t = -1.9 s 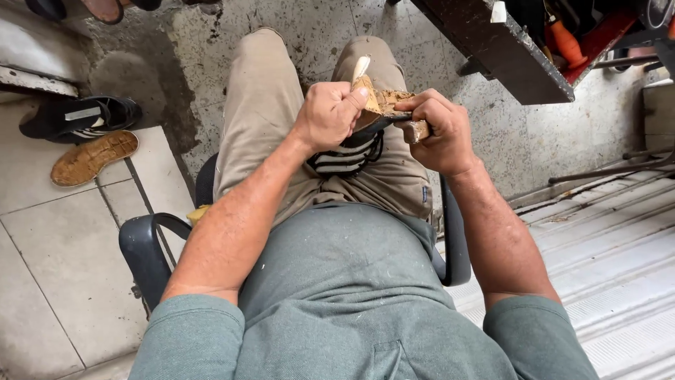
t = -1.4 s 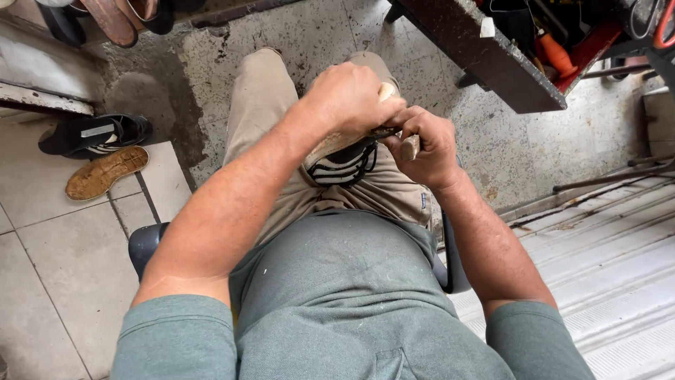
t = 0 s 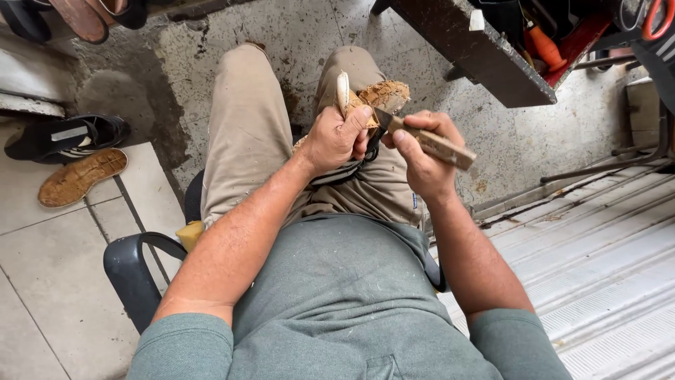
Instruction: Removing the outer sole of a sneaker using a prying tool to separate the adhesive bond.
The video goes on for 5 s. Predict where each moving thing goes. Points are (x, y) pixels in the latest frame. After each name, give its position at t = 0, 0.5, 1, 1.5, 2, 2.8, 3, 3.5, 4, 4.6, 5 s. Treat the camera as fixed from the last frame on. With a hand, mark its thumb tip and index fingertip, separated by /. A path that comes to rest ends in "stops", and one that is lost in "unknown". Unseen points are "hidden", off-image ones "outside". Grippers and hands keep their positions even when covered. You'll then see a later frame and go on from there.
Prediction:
black sneaker with white stripes and peeling tan sole: (373, 121) (372, 119) (373, 120) (349, 119) (330, 136) (351, 126) (352, 125) (355, 124) (348, 124) (347, 130) (348, 124)
wooden-handled knife: (427, 140) (425, 153) (427, 92) (401, 57) (383, 48) (420, 123) (409, 129) (408, 130) (419, 159) (404, 67) (419, 60)
left hand: (373, 110)/(366, 143) (361, 105)/(353, 136) (368, 111)/(355, 141) (339, 123)/(325, 152) (360, 71)/(327, 99) (349, 97)/(350, 129) (348, 101)/(348, 132) (353, 109)/(354, 138) (335, 97)/(334, 119) (354, 88)/(332, 126) (309, 126)/(314, 141)
right hand: (397, 132)/(405, 123) (388, 142)/(401, 135) (405, 98)/(418, 89) (373, 86)/(398, 69) (357, 74)/(378, 66) (396, 111)/(397, 112) (378, 126)/(390, 111) (384, 126)/(394, 115) (383, 164)/(391, 163) (368, 88)/(387, 71) (386, 83)/(400, 65)

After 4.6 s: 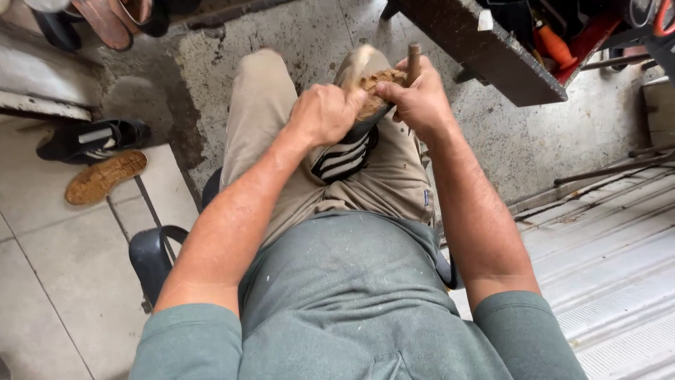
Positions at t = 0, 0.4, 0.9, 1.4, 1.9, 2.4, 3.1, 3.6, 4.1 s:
black sneaker with white stripes and peeling tan sole: (359, 127) (359, 121) (346, 116) (344, 114) (343, 112) (345, 117) (357, 103) (360, 53) (373, 51)
wooden-handled knife: (413, 65) (428, 59) (433, 86) (385, 143) (378, 154) (436, 132) (400, 66) (423, 13) (440, 67)
left hand: (365, 86)/(344, 123) (322, 122)/(326, 137) (311, 115)/(323, 118) (316, 115)/(312, 144) (312, 120)/(307, 136) (308, 125)/(304, 138) (337, 104)/(331, 111) (343, 56)/(324, 88) (356, 56)/(351, 83)
right hand: (379, 86)/(397, 70) (396, 81)/(409, 64) (439, 60)/(422, 84) (365, 144)/(374, 131) (361, 149)/(369, 140) (404, 127)/(405, 120) (374, 80)/(398, 58) (386, 26)/(412, 8) (463, 58)/(430, 59)

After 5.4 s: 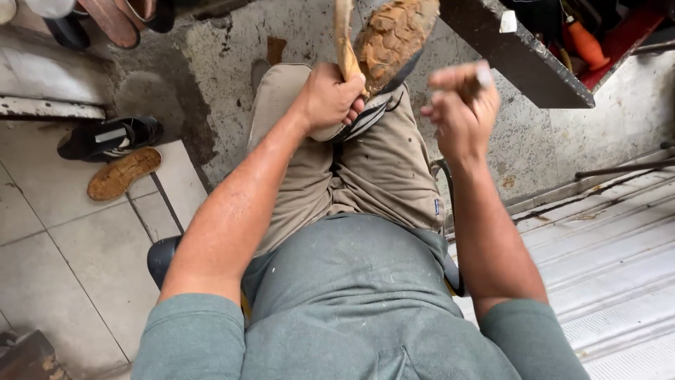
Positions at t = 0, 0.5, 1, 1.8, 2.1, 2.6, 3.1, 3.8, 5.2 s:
black sneaker with white stripes and peeling tan sole: (382, 65) (358, 75) (368, 70) (368, 73) (368, 70) (366, 73) (352, 66) (365, 80) (346, 85)
wooden-handled knife: (469, 82) (403, 29) (452, 99) (404, 124) (403, 122) (419, 141) (377, 83) (398, 74) (441, 93)
left hand: (361, 78)/(360, 101) (334, 105)/(335, 126) (344, 91)/(352, 123) (341, 97)/(347, 117) (337, 96)/(346, 115) (326, 99)/(342, 102) (333, 111)/(324, 116) (324, 104)/(314, 104) (334, 84)/(328, 124)
right hand: (439, 92)/(440, 82) (370, 53)/(407, 23) (477, 91)/(436, 84) (383, 119)/(395, 109) (380, 116)/(389, 108) (389, 138)/(394, 142) (350, 90)/(371, 80) (378, 88)/(384, 66) (421, 106)/(426, 108)

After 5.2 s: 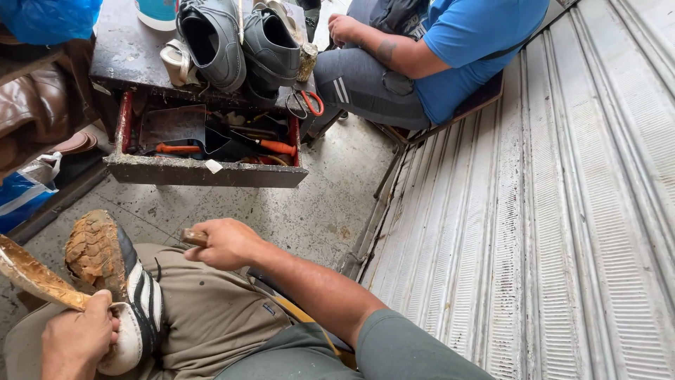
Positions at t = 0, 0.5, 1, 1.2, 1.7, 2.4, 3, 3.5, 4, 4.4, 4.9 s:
black sneaker with white stripes and peeling tan sole: (118, 285) (111, 287) (87, 301) (91, 303) (108, 289) (129, 273) (106, 272) (102, 280) (100, 283) (100, 290) (74, 290)
wooden-handled knife: (194, 237) (247, 237) (286, 195) (348, 141) (345, 178) (220, 285) (197, 279) (176, 287) (179, 291) (172, 300) (111, 262)
left hand: (103, 293)/(123, 328) (98, 299)/(95, 337) (71, 317)/(92, 347) (76, 322)/(91, 342) unknown
right hand: (184, 256)/(194, 253) (250, 237)/(243, 240) (266, 200)/(270, 169) (336, 127)/(350, 105) (335, 174)/(306, 161) (227, 280)/(189, 291) (171, 298)/(176, 278) (148, 311)/(153, 294) (148, 313)/(151, 296) (149, 322)/(154, 307) (81, 298)/(115, 264)

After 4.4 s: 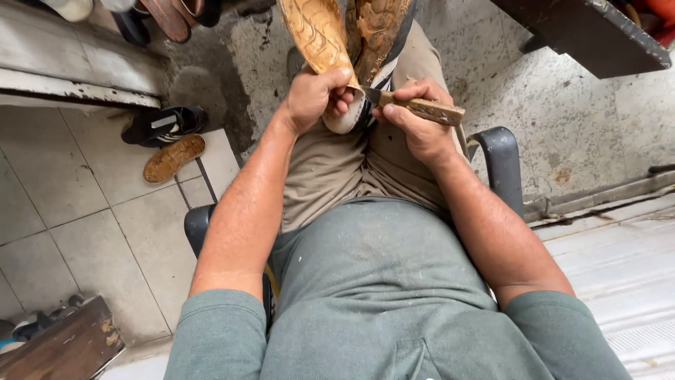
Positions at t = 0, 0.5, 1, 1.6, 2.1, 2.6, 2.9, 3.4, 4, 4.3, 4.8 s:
black sneaker with white stripes and peeling tan sole: (371, 53) (366, 34) (361, 48) (364, 54) (368, 41) (366, 40) (367, 43) (351, 37) (349, 38) (350, 49) (353, 27)
wooden-handled knife: (416, 107) (406, 27) (398, 40) (414, 18) (440, 86) (411, 92) (412, 93) (434, 113) (408, 95) (395, 86) (373, 70)
left hand: (348, 75)/(346, 95) (360, 85)/(342, 103) (348, 91)/(339, 79) (346, 93)/(341, 116) (356, 80)/(349, 103) (355, 79)/(346, 102) (351, 80)/(342, 101) (335, 80)/(329, 83) (335, 74)/(328, 117) (335, 82)/(328, 126) (352, 96)/(317, 92)
right hand: (388, 111)/(399, 102) (368, 46)/(405, 32) (373, 56)/(408, 51) (383, 45)/(399, 32) (430, 67)/(413, 72) (384, 89)/(393, 76) (380, 93)/(389, 80) (412, 121)/(407, 117) outside (448, 73)/(450, 26) (356, 86)/(377, 41)

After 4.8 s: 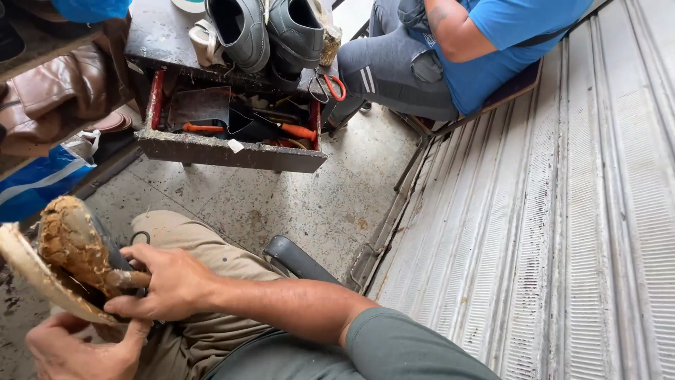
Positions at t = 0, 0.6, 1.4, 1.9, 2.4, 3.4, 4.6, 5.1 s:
black sneaker with white stripes and peeling tan sole: (90, 259) (114, 264) (124, 262) (121, 262) (120, 264) (105, 275) (120, 270) (121, 274)
wooden-handled knife: (129, 279) (140, 263) (184, 231) (183, 270) (189, 276) (113, 250) (192, 277) (193, 279)
left hand: (132, 304)/(88, 327) (108, 318)/(89, 316) (123, 286)/(135, 305) (124, 290)/(131, 320) (118, 292)/(124, 319) (137, 293)/(126, 329) (133, 307)/(137, 332) (130, 310)/(129, 335)
right hand: (111, 306)/(125, 253) (126, 289)/(132, 256) (164, 222)/(155, 237) (161, 285)/(163, 270) (163, 294)/(168, 280) (94, 275)/(122, 241) (173, 276)/(169, 278) (170, 300)/(172, 284)

